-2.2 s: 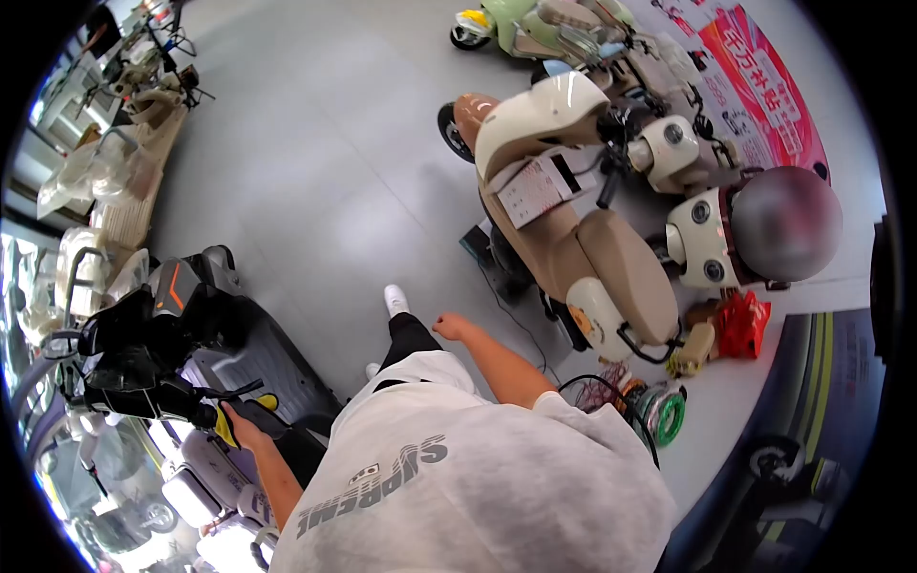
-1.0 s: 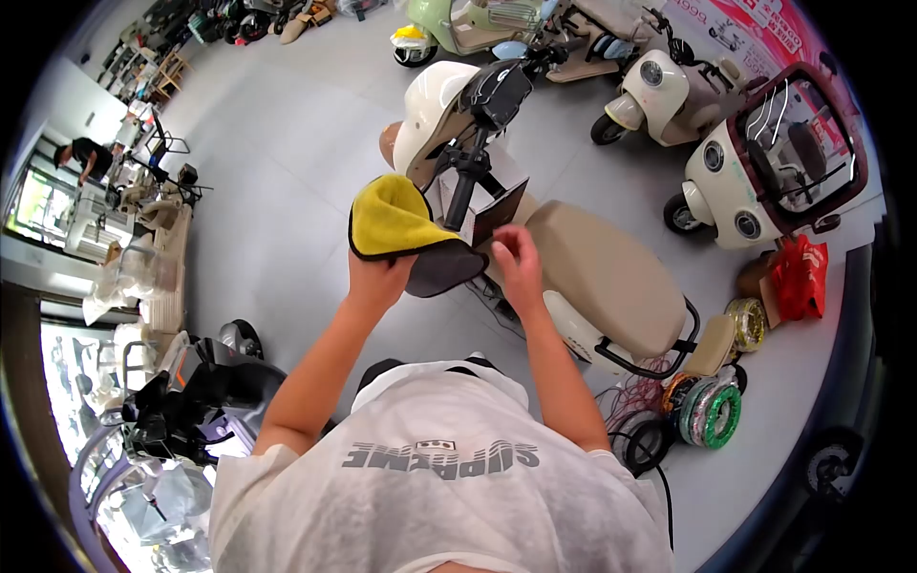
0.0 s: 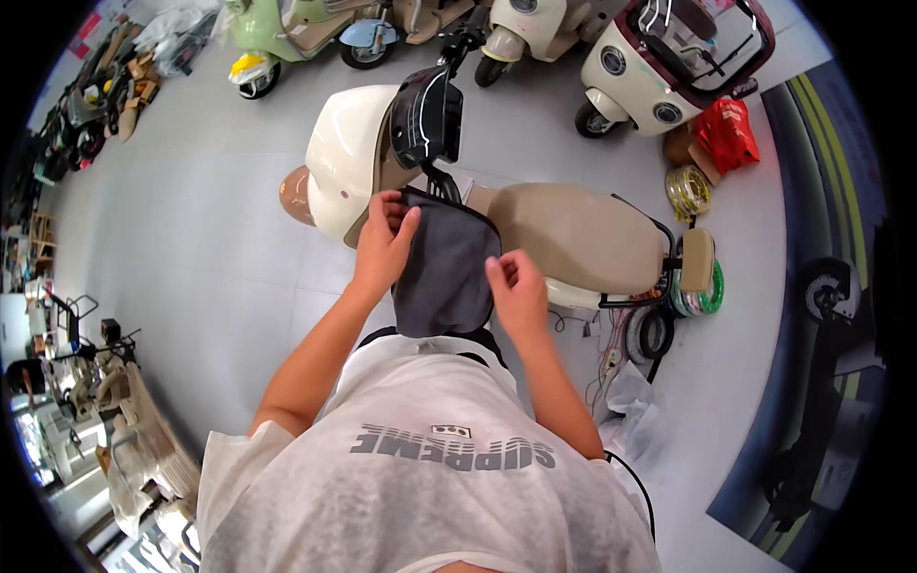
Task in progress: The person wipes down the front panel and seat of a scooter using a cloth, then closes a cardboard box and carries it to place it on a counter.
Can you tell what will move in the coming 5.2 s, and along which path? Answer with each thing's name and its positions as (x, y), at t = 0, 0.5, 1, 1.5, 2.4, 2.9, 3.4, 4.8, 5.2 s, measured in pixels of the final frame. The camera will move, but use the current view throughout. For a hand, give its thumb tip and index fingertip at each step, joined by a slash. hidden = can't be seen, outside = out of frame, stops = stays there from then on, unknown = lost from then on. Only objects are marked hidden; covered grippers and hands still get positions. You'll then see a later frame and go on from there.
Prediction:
yellow and gray cloth: (444, 265) (446, 266) (470, 254) (441, 260) (449, 252) (448, 266) (450, 259) (447, 258) (453, 266)
left hand: (416, 212)/(400, 197) (411, 251)/(406, 238) (412, 255)/(414, 256) (398, 293)/(409, 298) (440, 260)/(441, 254) (435, 239)/(463, 257) (434, 242)/(439, 254) (435, 194)/(429, 208) (430, 222)/(422, 229)
right hand: (488, 266)/(499, 267) (496, 281)/(478, 285) (541, 237)/(543, 245) (476, 264)/(485, 268) (462, 255)/(480, 256) (466, 255)/(451, 254) (456, 258)/(466, 253) (459, 260)/(480, 253) (489, 243)/(478, 236)

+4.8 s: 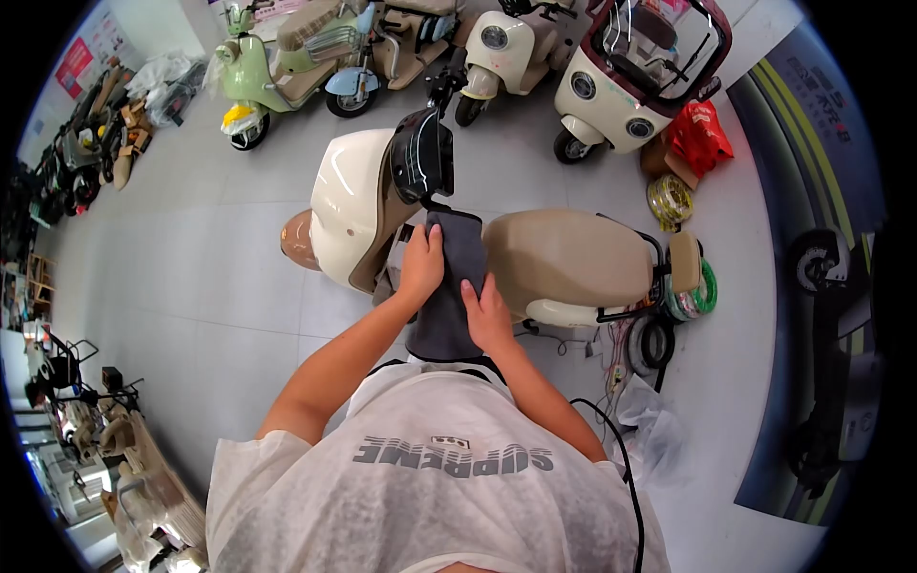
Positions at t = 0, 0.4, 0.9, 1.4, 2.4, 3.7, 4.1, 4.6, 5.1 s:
yellow and gray cloth: (451, 284) (457, 291) (457, 308) (432, 267) (409, 149) (394, 157) (400, 153) (397, 161) (398, 146)
left hand: (436, 225)/(430, 239) (434, 250)/(427, 259) (420, 289)/(411, 293) (372, 228)/(368, 235) (441, 150)/(425, 111) (348, 166)/(340, 144) (345, 164)/(339, 141) stops
right hand: (463, 284)/(481, 277) (488, 267)/(476, 264) (489, 270)/(484, 277) (481, 224)/(486, 222) (278, 172)/(277, 147) (393, 150)/(410, 110) (387, 157)/(393, 133) (395, 171)/(397, 131) (403, 137)/(440, 101)

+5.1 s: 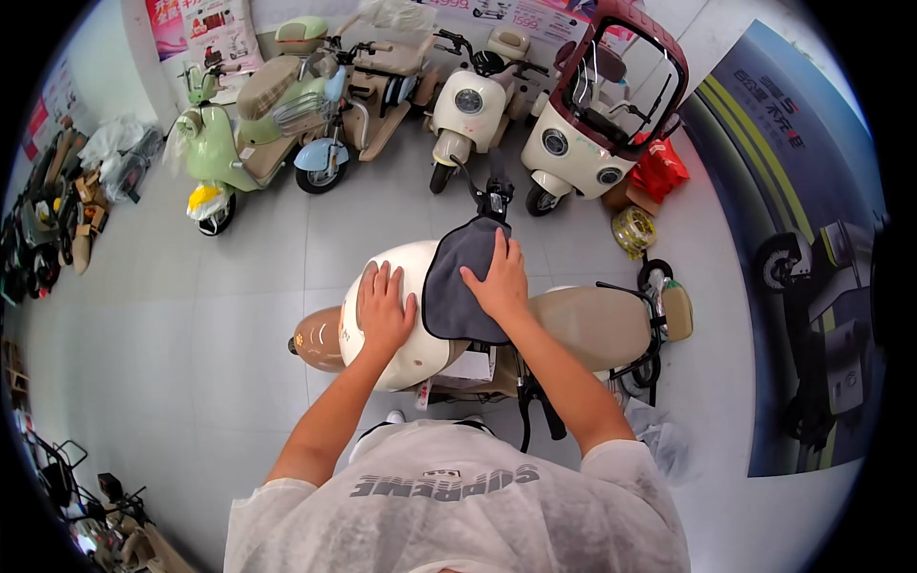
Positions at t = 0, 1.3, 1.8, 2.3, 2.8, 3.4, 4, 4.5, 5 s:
yellow and gray cloth: (466, 281) (482, 284) (482, 297) (469, 281) (462, 281) (468, 278) (417, 320) (405, 316) (403, 309)
left hand: (411, 296)/(398, 269) (409, 305)/(396, 277) (409, 308)/(396, 282) (409, 308)/(393, 281) (412, 269)/(385, 242) (456, 262)/(443, 243) (357, 321)/(343, 298) (418, 309)/(403, 282) (407, 293)/(398, 270)
right hand: (468, 271)/(504, 230) (506, 244)/(492, 249) (502, 292)/(514, 265) (440, 259)/(442, 242) (440, 250)/(436, 239) (463, 237)/(451, 227) (400, 300)/(403, 272) (409, 300)/(431, 268) (407, 314)/(425, 280)

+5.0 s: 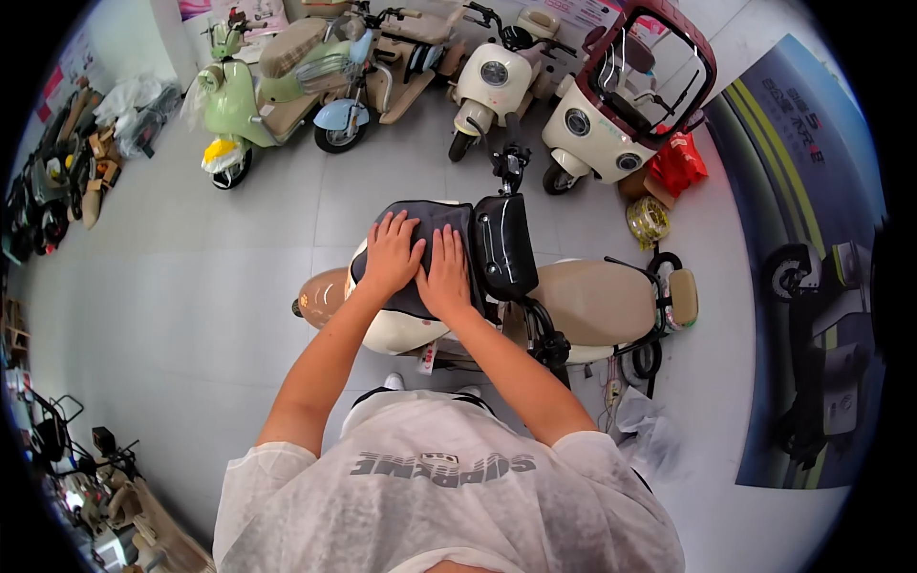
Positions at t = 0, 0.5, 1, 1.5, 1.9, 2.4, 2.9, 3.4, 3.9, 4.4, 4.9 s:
yellow and gray cloth: (415, 258) (415, 260) (422, 260) (424, 247) (435, 231) (428, 263) (429, 316) (426, 313) (406, 279) (395, 258) (404, 240)
left hand: (421, 242)/(414, 219) (461, 247)/(447, 212) (460, 245)/(445, 207) (458, 225)/(447, 198) (462, 205)/(447, 199) (450, 235)/(438, 208) (457, 320)/(448, 290) (444, 304)/(411, 275) (401, 257)/(378, 228) (388, 206)/(385, 203) (430, 199)/(421, 200)
right hand: (419, 263)/(440, 232) (471, 282)/(487, 255) (524, 342)/(554, 315) (526, 352)/(566, 326) (529, 351)/(567, 328) (532, 352)/(569, 328) (533, 353)/(569, 331) (533, 350)/(568, 328) (530, 348)/(564, 322) (531, 349)/(564, 321) (514, 318)/(550, 290)

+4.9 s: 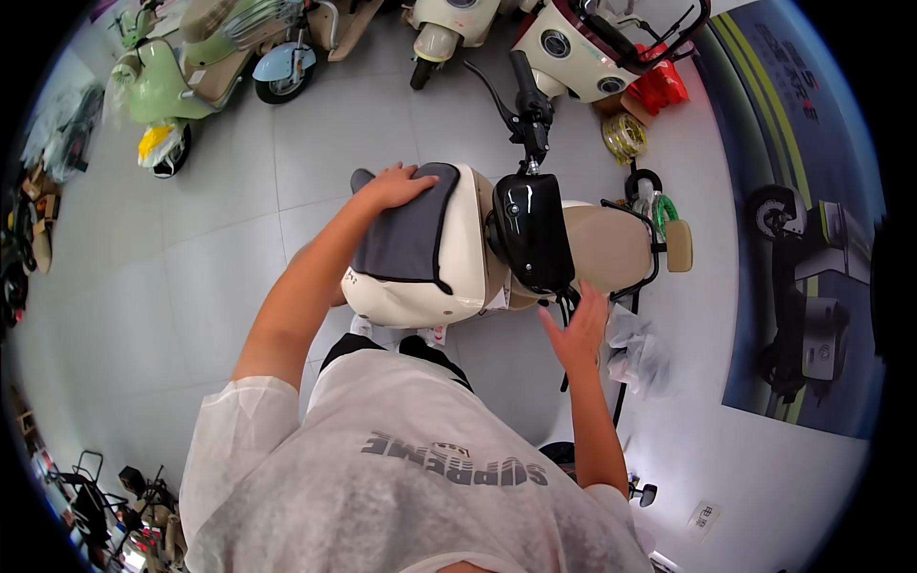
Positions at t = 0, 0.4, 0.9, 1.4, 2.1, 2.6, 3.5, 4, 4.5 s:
yellow and gray cloth: (405, 226) (429, 213) (391, 215) (361, 250) (389, 302) (435, 303) (398, 313) (407, 321) (340, 249)
left hand: (433, 178)/(415, 172) (477, 175)/(446, 164) (422, 173)/(429, 188) (371, 210)/(365, 202) (367, 279)/(348, 270) (416, 278)/(379, 297) (370, 297)/(362, 310) (364, 310)/(383, 309) (357, 209)/(349, 207)
right hand: (545, 311)/(582, 283) (526, 280)/(571, 259) (524, 281)/(570, 261) (527, 284)/(573, 262) (556, 313)/(595, 275) (563, 331)/(590, 299) (555, 299)/(585, 275) (408, 222)/(415, 184) (401, 223)/(415, 180)

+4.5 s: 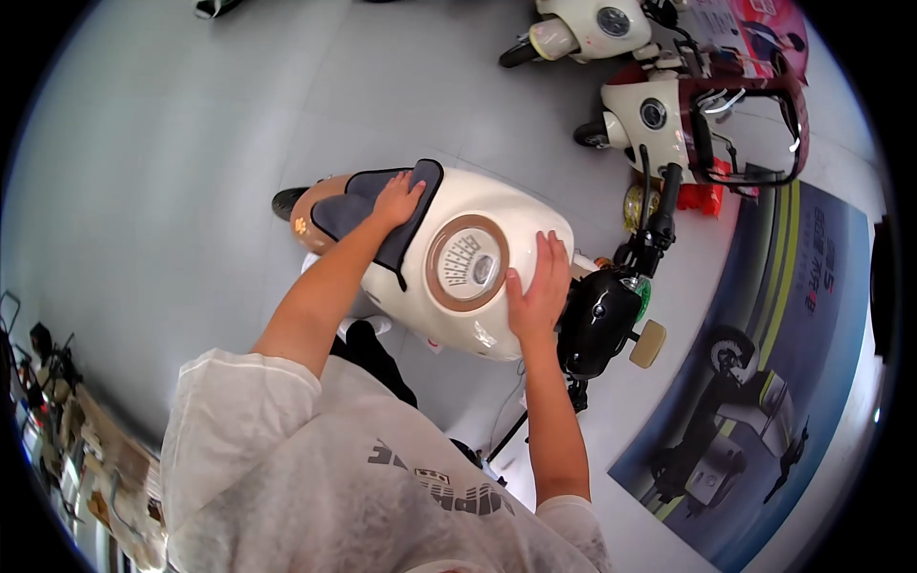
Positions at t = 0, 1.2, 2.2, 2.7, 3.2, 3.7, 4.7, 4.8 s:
yellow and gray cloth: (380, 212) (412, 194) (328, 222) (333, 217) (350, 200) (328, 219) (334, 252) (331, 255)
left hand: (423, 183)/(409, 170) (457, 178)/(454, 169) (351, 265)/(369, 227) (357, 255)/(376, 201) (384, 187)/(374, 184) (356, 203)/(346, 190) (325, 245)/(333, 242) (323, 246)/(345, 235)

